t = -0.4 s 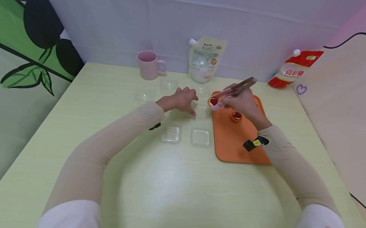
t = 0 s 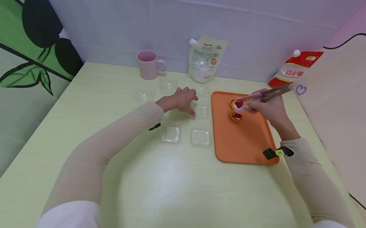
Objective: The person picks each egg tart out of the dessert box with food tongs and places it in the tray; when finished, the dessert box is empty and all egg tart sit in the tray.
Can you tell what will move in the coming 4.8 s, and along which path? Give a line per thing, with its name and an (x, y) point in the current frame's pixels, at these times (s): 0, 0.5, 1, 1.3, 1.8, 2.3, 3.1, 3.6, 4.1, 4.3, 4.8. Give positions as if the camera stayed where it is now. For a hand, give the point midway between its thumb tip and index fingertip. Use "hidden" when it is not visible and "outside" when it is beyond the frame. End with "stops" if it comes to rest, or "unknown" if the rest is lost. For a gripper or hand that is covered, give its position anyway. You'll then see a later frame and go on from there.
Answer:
pink-tipped metal food tongs: (264, 96) (277, 108) (274, 109) (274, 109) (275, 109) (277, 108) (281, 103) (264, 98) (259, 101) (260, 103) (276, 110)
egg tart with red topping: (238, 104) (252, 115) stops
right hand: (243, 99) (257, 108) (256, 109) (256, 109) (256, 108) (258, 107) (267, 97) (261, 96) (252, 100) (254, 97) (270, 104)

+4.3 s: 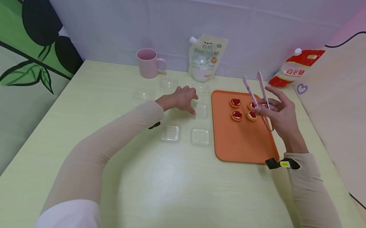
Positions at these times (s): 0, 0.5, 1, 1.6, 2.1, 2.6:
pink-tipped metal food tongs: (260, 102) (277, 109) (288, 123) (285, 124) stops
right hand: (254, 96) (270, 103) (280, 117) (278, 121) (282, 121) (281, 105)

